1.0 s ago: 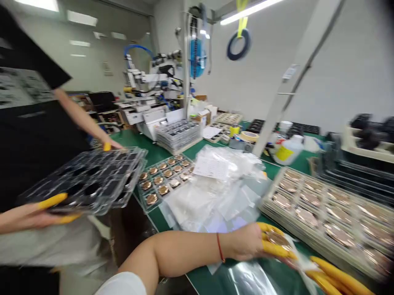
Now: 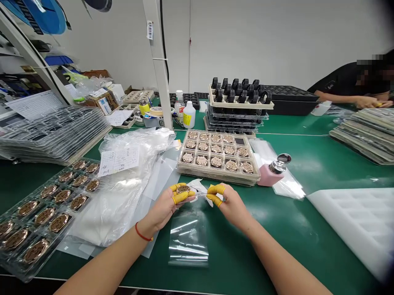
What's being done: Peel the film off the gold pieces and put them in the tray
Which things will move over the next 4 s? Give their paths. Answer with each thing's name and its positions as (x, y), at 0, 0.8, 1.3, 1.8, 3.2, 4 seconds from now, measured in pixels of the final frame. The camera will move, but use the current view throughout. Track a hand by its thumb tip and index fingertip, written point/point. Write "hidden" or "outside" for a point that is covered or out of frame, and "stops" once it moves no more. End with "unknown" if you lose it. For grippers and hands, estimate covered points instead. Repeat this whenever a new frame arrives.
rose-gold watch case: (183, 190) (197, 206) (196, 207) (194, 202) stops
clear film sheet: (188, 236) (186, 248) (186, 249) (188, 247) (183, 242) (185, 249)
white wiping cloth: (208, 195) (199, 186) stops
left hand: (191, 195)/(189, 184) (203, 216)/(205, 198) (202, 216)/(204, 198) (202, 210)/(199, 195) (203, 210)/(203, 195) (202, 208)/(204, 194)
right hand: (210, 194)/(207, 195) (200, 201)/(202, 207) (201, 203)/(200, 206) (219, 194)/(219, 188) (213, 209)/(200, 211) (205, 201)/(203, 205)

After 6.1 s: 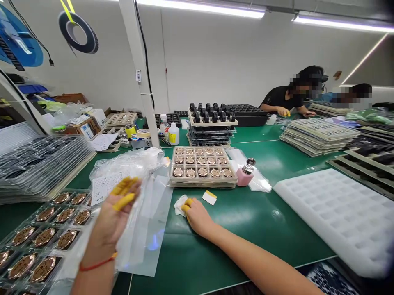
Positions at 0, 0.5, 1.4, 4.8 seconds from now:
right hand: (187, 210)/(181, 210) (190, 209)/(184, 210) (190, 205)/(185, 201) (186, 213)/(181, 211)

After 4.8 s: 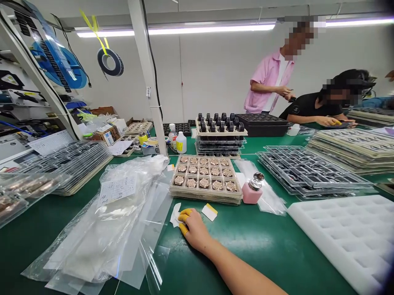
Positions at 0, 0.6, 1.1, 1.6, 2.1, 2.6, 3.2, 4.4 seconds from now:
rose-gold watch case: hidden hidden (176, 171) (179, 180) (179, 180) (175, 178) (169, 212) (179, 224)
white wiping cloth: (177, 216) (176, 214) (177, 214) (176, 214) (177, 215) (182, 217) (179, 221) (194, 211)
right hand: (182, 225)/(177, 222) (181, 224)/(177, 221) (180, 223)/(177, 220) (181, 223)/(177, 220) (182, 223)/(177, 220) (188, 216)/(190, 216) (242, 194)/(241, 193) (191, 212)/(189, 210)

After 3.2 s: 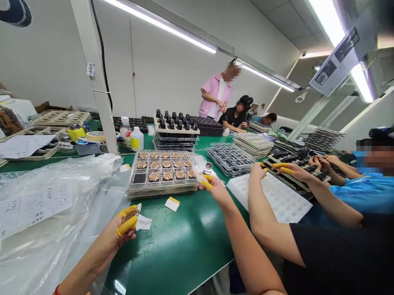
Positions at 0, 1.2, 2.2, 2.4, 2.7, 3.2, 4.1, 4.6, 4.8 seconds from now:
rose-gold watch case: (130, 216) (144, 225) (144, 228) (143, 227) (144, 228) (75, 231) (109, 208) (133, 219) (133, 217)
clear film sheet: hidden hidden (105, 273) (105, 273) (105, 273) (105, 269) (131, 247) (140, 258) (136, 262)
white wiping cloth: (143, 222) (159, 207) (152, 236) (158, 228) (155, 232) (157, 202) stops
left hand: (139, 217)/(137, 210) (151, 232)/(149, 216) (153, 238)/(156, 221) (151, 235)/(151, 214) (153, 236)/(153, 216) (82, 237)/(84, 228) (121, 212)/(112, 197) (142, 226)/(136, 209) (143, 220)/(135, 208)
right hand: (201, 180)/(199, 180) (157, 208)/(155, 206) (150, 232)/(142, 235) (154, 224)/(146, 227) (152, 229)/(144, 233) (152, 227)/(148, 226) (143, 245)/(142, 245) (153, 223)/(150, 215) (152, 226)/(149, 217)

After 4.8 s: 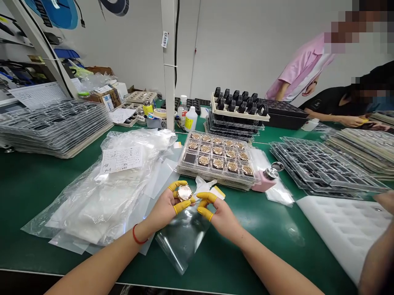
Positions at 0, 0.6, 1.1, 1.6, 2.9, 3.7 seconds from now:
rose-gold watch case: (184, 193) (182, 193) (193, 206) stops
clear film sheet: (183, 235) (183, 232) (180, 247) (181, 248) (183, 248) (187, 249)
small white and yellow scraper card: (218, 193) (218, 193) (218, 193) (218, 193) (216, 192) (200, 199)
left hand: (193, 200)/(186, 184) (192, 200)/(185, 187) (199, 217)/(199, 197) (198, 219)/(200, 198) (199, 214)/(196, 195) (201, 217)/(201, 201)
right hand: (199, 208)/(196, 198) (199, 206)/(198, 210) (200, 203)/(199, 208) (198, 202)/(199, 208) (214, 196)/(217, 195) (203, 199)/(200, 201)

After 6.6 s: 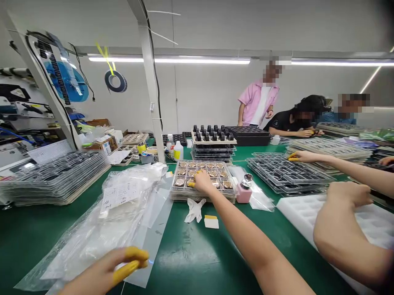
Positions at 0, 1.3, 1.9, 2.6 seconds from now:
rose-gold watch case: (191, 183) (181, 223) (181, 222) (199, 285)
white wiping cloth: (195, 211) (181, 229) (181, 228) (190, 208)
right hand: (191, 182)/(194, 179) (181, 231)/(181, 226) (183, 225)/(182, 222) (158, 221)/(156, 212)

